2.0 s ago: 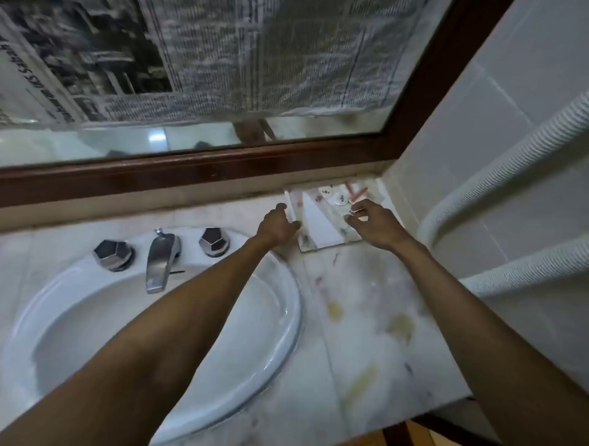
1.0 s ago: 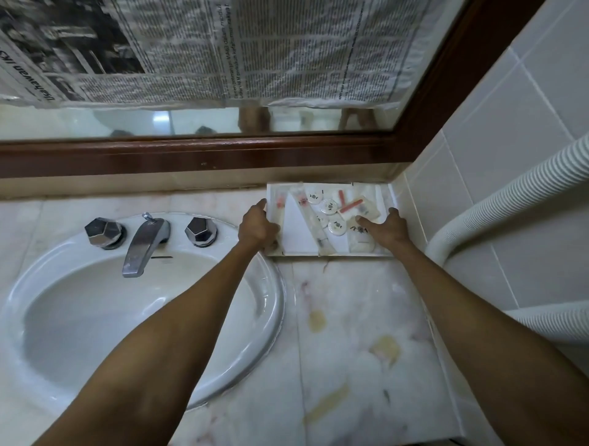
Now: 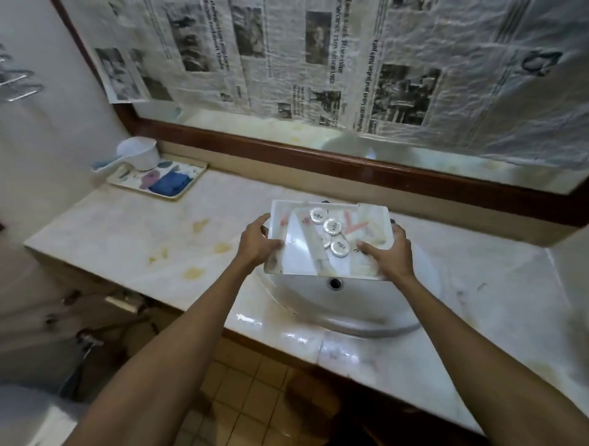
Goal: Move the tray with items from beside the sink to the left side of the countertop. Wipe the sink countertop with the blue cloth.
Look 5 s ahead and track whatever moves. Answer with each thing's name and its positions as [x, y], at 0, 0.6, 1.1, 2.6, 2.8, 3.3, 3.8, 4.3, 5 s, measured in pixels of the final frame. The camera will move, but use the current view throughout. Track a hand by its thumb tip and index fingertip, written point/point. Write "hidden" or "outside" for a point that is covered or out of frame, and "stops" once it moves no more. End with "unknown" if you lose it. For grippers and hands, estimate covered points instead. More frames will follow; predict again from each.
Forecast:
white tray with toiletries: [331, 239] [202, 220] [141, 217] [102, 225] [102, 225] [101, 225] [103, 221] [91, 220] [91, 220]
blue cloth: [170, 184] [170, 184] [170, 184] [170, 184] [170, 184] [170, 184] [170, 184] [170, 184] [177, 172]
left hand: [281, 242]/[270, 213] [152, 231]/[136, 211] [91, 228]/[72, 215] [57, 231]/[47, 234] [58, 232]/[49, 235] [55, 232]/[45, 238] [61, 202]/[61, 203] [152, 173]/[152, 175] [172, 160]/[179, 153]
right hand: [357, 243]/[388, 227] [221, 212]/[248, 193] [151, 197]/[175, 183] [117, 211]/[128, 188] [120, 207]/[127, 186] [123, 201]/[125, 187] [123, 195]/[127, 184] [182, 189]/[189, 184] [195, 189]/[209, 182]

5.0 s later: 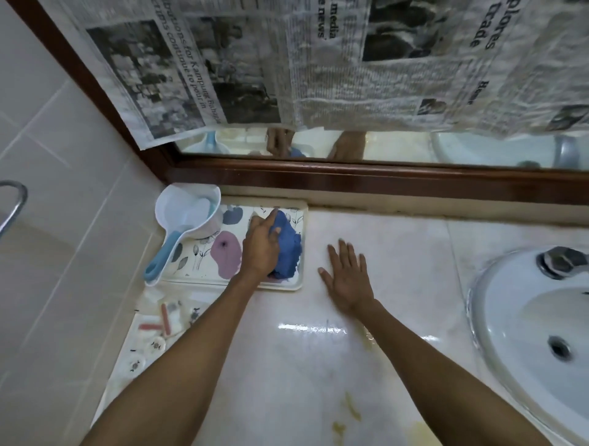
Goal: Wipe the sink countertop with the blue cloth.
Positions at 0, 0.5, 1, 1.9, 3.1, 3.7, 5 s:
blue cloth: [283, 245] [382, 244] [377, 250] [401, 242] [382, 280] [352, 304] [456, 376]
left hand: [272, 229]/[275, 209] [358, 223]/[344, 207] [394, 251]/[384, 228] [415, 244]/[407, 222] [389, 270]/[384, 256] [366, 300]/[350, 276] [477, 389]/[477, 356]
right hand: [324, 268]/[334, 244] [447, 257]/[455, 240] [471, 267]/[468, 251] [503, 270]/[499, 261] [498, 269]/[493, 260] [452, 291]/[448, 269] [510, 322]/[504, 301]

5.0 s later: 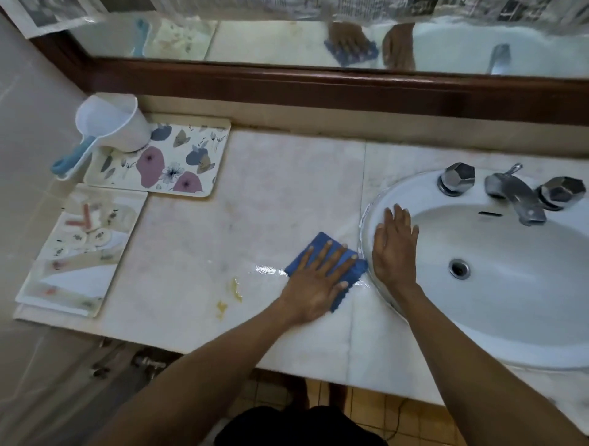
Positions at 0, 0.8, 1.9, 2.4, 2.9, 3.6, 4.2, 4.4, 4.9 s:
blue cloth: [326, 269] [267, 237] [145, 284] [137, 296] [166, 308] [216, 317] [268, 324] [321, 319] [305, 319]
left hand: [343, 280]/[350, 255] [278, 233]/[278, 210] [163, 281]/[148, 259] [154, 299]/[150, 272] [182, 318]/[184, 290] [229, 315]/[225, 289] [291, 326]/[279, 296] [344, 318]/[324, 291] [326, 319]/[312, 291]
right hand: [386, 226]/[391, 210] [372, 234]/[385, 215] [249, 250]/[264, 229] [247, 248]/[265, 229] [255, 256]/[265, 233] [389, 273]/[395, 252] [427, 315]/[422, 301] [449, 329]/[440, 324] [458, 323]/[453, 324]

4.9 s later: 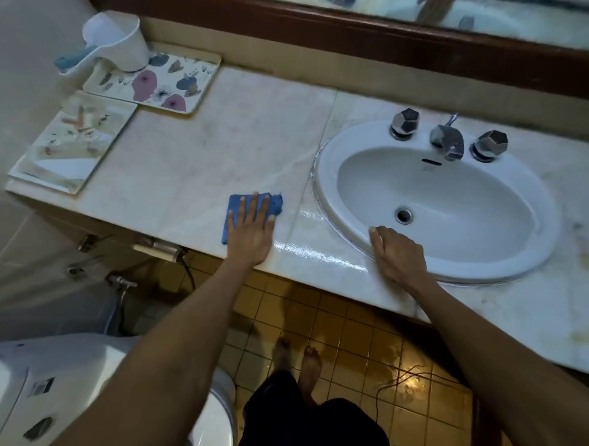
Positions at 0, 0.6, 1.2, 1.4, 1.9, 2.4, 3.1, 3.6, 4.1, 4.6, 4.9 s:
blue cloth: [251, 217] [277, 215] [315, 248] [334, 262] [479, 322] outside outside outside outside outside outside
left hand: [269, 219]/[262, 197] [295, 229]/[297, 203] [339, 252]/[328, 225] [361, 267]/[346, 241] [507, 332]/[492, 299] outside outside outside outside outside outside
right hand: [376, 230]/[376, 239] [376, 229]/[378, 242] [401, 243]/[400, 259] [434, 259]/[431, 270] [578, 335]/[563, 311] outside outside outside outside stops

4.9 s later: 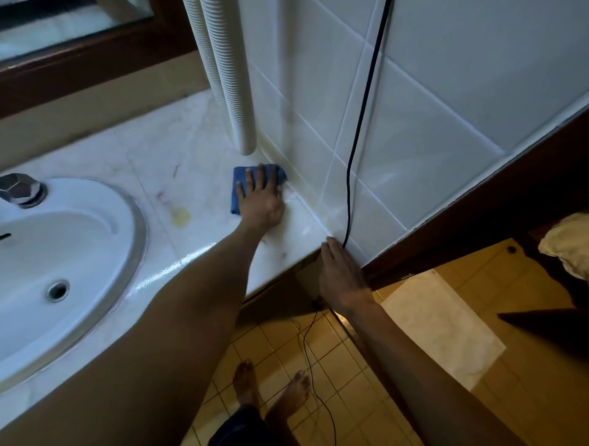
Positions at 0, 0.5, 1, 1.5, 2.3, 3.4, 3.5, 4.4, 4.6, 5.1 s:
blue cloth: [257, 189] [264, 193] [267, 236] [163, 220] [185, 197] [122, 134] [150, 119] [184, 111] [163, 109] [140, 145]
left hand: [277, 187]/[270, 168] [283, 195]/[280, 175] [292, 252]/[293, 226] [179, 212]/[168, 198] [202, 208]/[205, 185] [142, 127]/[129, 118] [168, 114]/[158, 103] [195, 118]/[204, 106] [176, 115]/[181, 102] [158, 146]/[155, 128]
right hand: [323, 267]/[325, 237] [322, 266]/[325, 235] [316, 263]/[317, 235] [252, 231]/[256, 211] [241, 195]/[245, 180] [193, 154]/[205, 141] [193, 153]/[205, 140] [195, 155]/[205, 141] [194, 156]/[203, 142] [217, 176]/[225, 161]

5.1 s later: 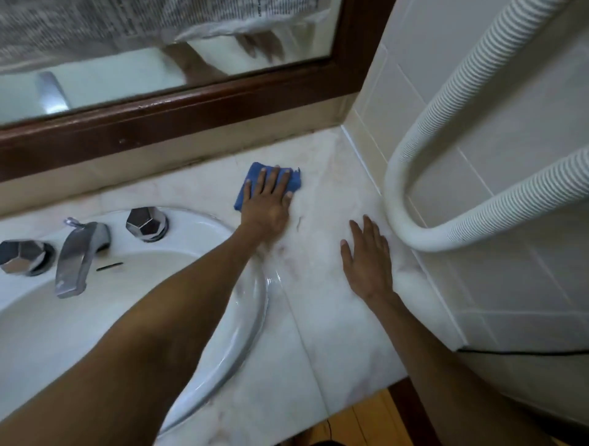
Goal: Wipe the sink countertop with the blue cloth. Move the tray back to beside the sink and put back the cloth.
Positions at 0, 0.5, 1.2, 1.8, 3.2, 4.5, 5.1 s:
blue cloth: [267, 186] [297, 321] outside outside outside outside outside
left hand: [287, 192]/[284, 169] [322, 346]/[323, 311] outside/[214, 437] outside outside outside outside
right hand: [348, 242]/[355, 223] [370, 314]/[373, 289] [228, 383]/[230, 370] outside outside outside outside

